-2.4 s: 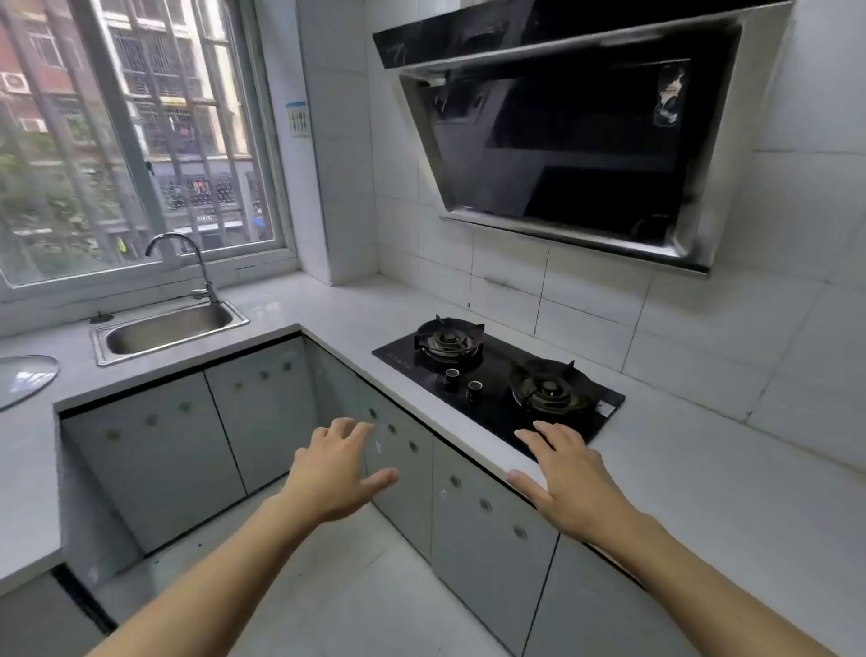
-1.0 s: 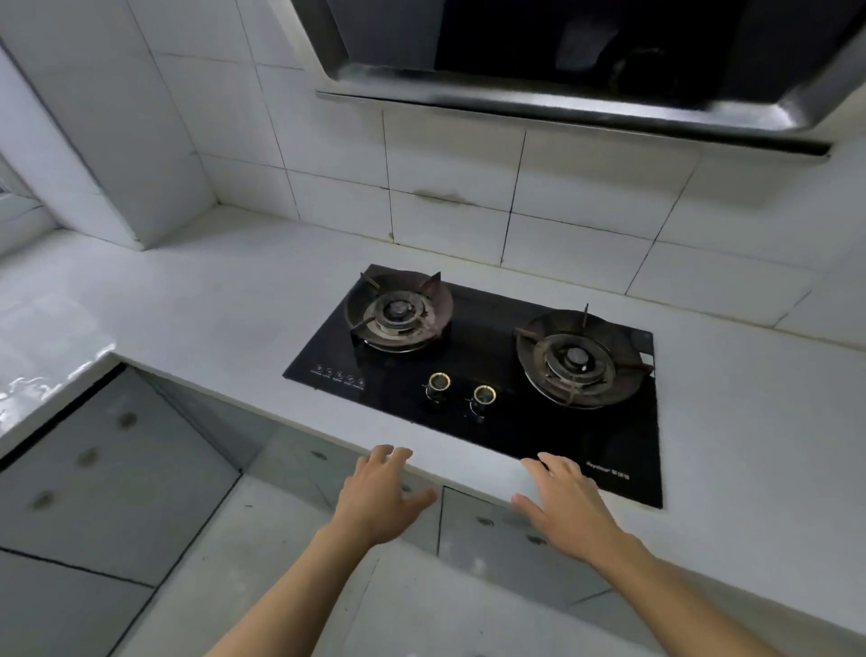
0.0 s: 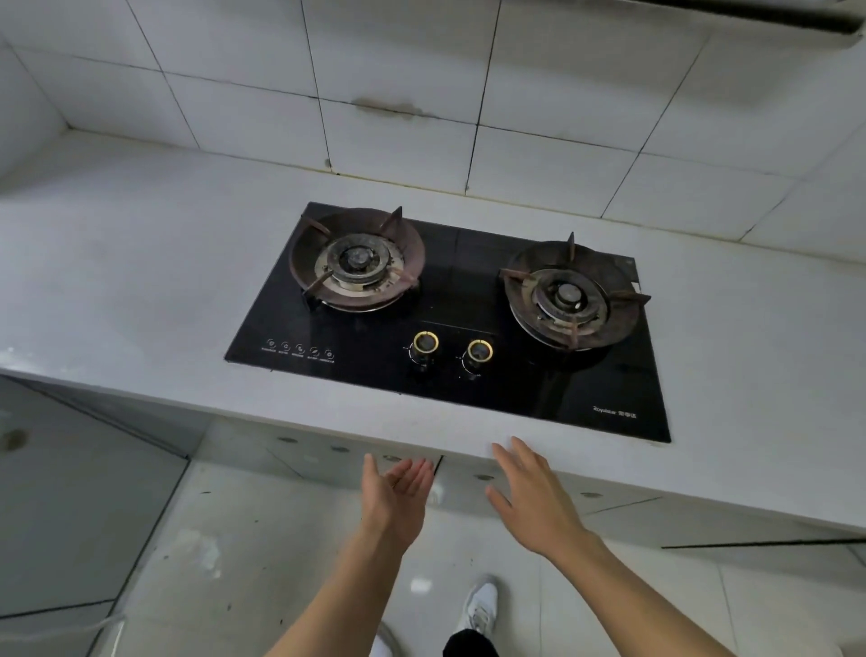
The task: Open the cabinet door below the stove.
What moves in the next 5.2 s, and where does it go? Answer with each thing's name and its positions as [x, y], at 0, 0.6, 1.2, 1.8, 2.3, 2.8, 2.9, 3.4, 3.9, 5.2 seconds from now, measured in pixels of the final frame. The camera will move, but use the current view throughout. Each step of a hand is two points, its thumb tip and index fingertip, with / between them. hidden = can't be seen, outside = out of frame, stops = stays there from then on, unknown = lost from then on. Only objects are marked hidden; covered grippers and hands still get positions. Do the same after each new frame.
grey cabinet door with three vents: [345, 465] [351, 466] [342, 473] [310, 491] [279, 497] [256, 505] [254, 512] [209, 541] [192, 548] [209, 502]
left hand: [375, 455]/[418, 465] [376, 438]/[417, 444] [371, 468]/[409, 477] [393, 538]/[371, 557] [320, 640]/[265, 568] [238, 650]/[206, 597] outside/[200, 601] [170, 642]/[123, 620] [161, 617]/[94, 588] [386, 477]/[391, 437]
right hand: [489, 484]/[496, 440] [483, 492]/[493, 443] [482, 504]/[493, 446] [440, 500]/[444, 451] [368, 511]/[357, 455] [345, 500]/[343, 437] [344, 499]/[346, 433] [339, 501]/[340, 431] [339, 497]/[337, 434] [478, 521]/[510, 487]

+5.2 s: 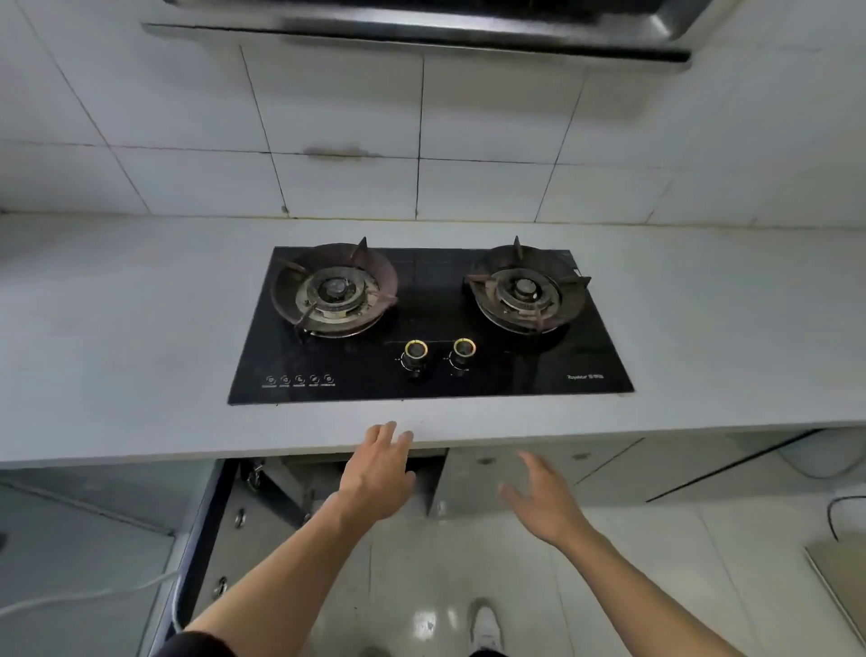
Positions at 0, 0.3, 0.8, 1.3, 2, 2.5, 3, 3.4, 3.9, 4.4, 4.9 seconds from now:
grey cabinet door with three vents: [521, 474] [521, 474] [521, 474] [533, 473] [535, 501] [555, 531] [589, 559] [600, 549] [621, 543] [619, 542] [548, 506]
left hand: [410, 465]/[405, 431] [393, 469]/[403, 434] [380, 471]/[401, 430] [385, 472]/[403, 431] [380, 468]/[399, 439] [422, 468]/[425, 437] [504, 481]/[517, 449] [543, 502]/[554, 466] [576, 504]/[582, 468] [573, 496]/[579, 457] [499, 494]/[500, 453]
right hand: [499, 479]/[516, 446] [501, 480]/[499, 493] [514, 438]/[469, 444] [506, 430]/[465, 439] [487, 518]/[492, 530] [544, 593]/[553, 606] outside/[682, 610] [655, 646]/[732, 620] [718, 637]/[783, 603] [711, 618]/[762, 591] [612, 555]/[633, 510]

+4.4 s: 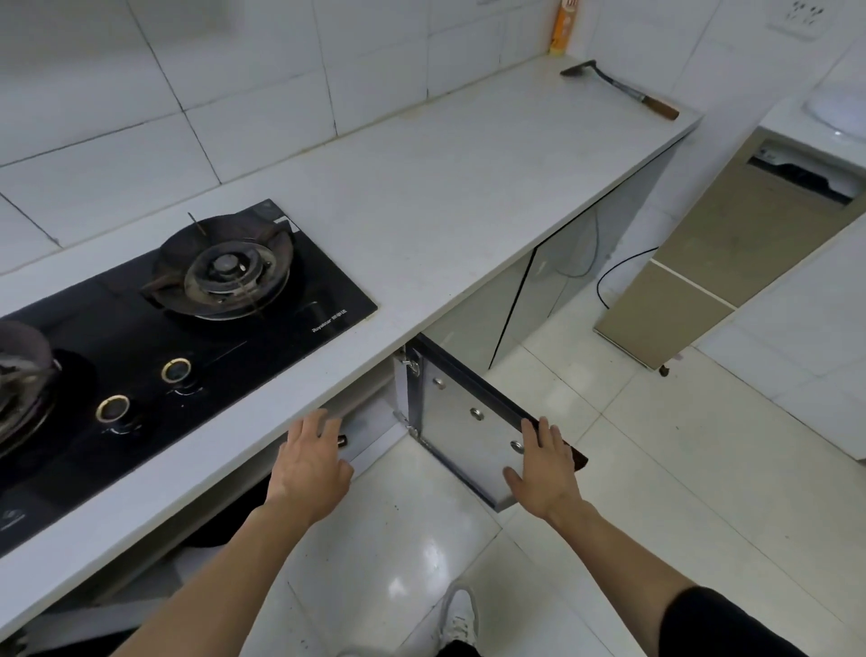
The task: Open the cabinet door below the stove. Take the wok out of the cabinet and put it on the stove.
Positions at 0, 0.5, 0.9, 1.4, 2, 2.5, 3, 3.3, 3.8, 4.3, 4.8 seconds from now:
grey cabinet door with three vents: [474, 427] [474, 376] stops
black wok with long handle: [237, 515] [237, 515] [237, 515] [237, 515] [237, 515] [237, 515] [237, 515] [237, 515] [249, 506] [258, 520] [257, 522]
left hand: [344, 455]/[337, 414] [265, 509]/[253, 465] [198, 603]/[171, 581] [194, 641]/[156, 624] [258, 591]/[226, 582] [285, 549]/[263, 540] [286, 521]/[263, 509] [287, 531]/[258, 517] [281, 531]/[257, 519] [292, 547]/[282, 538] [285, 580]/[281, 560]
right hand: [504, 464]/[529, 416] [390, 485]/[397, 431] [335, 475]/[323, 432] [312, 493]/[295, 452] [320, 512]/[308, 483] [312, 501]/[301, 479] [318, 480]/[306, 459] [328, 472]/[315, 447] [333, 460]/[317, 456] [344, 477]/[325, 473] [345, 474]/[319, 479]

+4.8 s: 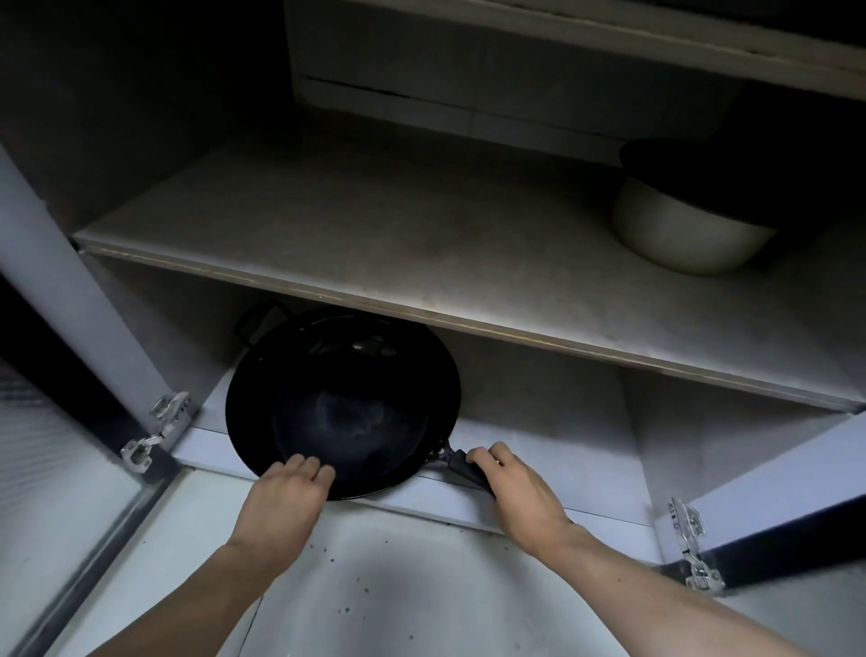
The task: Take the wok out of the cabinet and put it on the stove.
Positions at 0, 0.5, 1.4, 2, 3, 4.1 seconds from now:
black wok with long handle: [344, 402] [339, 423] hidden hidden hidden hidden
left hand: [274, 557]/[304, 515] [270, 564]/[295, 540] unknown
right hand: [521, 500]/[473, 458] [546, 502]/[494, 466] unknown

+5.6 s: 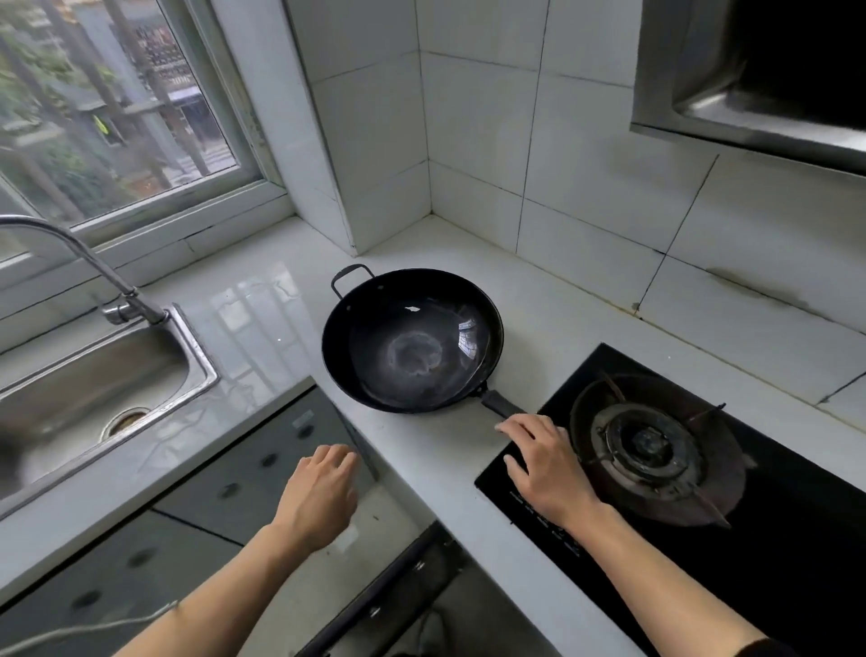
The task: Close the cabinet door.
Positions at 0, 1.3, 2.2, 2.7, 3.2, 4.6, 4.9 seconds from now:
grey cabinet door with three vents: [392, 603] outside outside outside outside stops
left hand: [355, 493]/[357, 464] outside outside outside outside outside outside
right hand: [508, 458]/[497, 427] outside outside outside outside outside outside

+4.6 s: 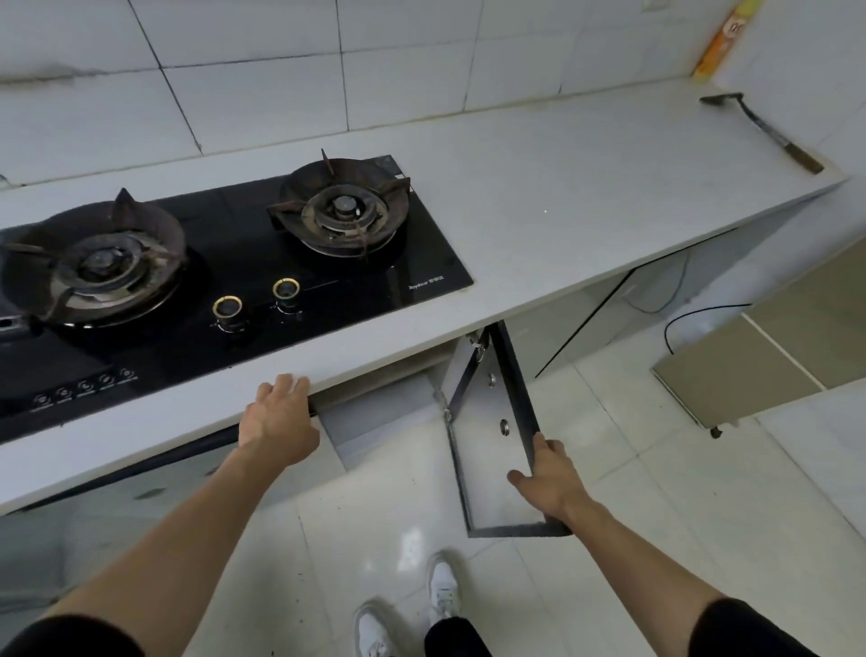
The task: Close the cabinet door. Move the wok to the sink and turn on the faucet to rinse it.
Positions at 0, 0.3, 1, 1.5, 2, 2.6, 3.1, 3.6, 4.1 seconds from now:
grey cabinet door with three vents: [169, 508] [169, 508] [169, 508] [184, 478] [190, 477] [190, 468] [217, 487] stops
grey cabinet door with three vents: [497, 447] [458, 437] [429, 411] [426, 400] [422, 395] stops
left hand: [305, 426]/[305, 393] [276, 430]/[276, 390] [264, 448]/[267, 389] [272, 437]/[271, 431] [263, 450]/[264, 441] [253, 437]/[254, 425] [251, 421]/[261, 424] [96, 465]/[48, 452] outside
right hand: [510, 473]/[538, 434] [448, 471]/[461, 453] [396, 423]/[389, 424] [412, 384]/[388, 411] [399, 373]/[374, 394] [395, 362]/[361, 372] [380, 341]/[346, 366] [202, 368]/[197, 348] outside

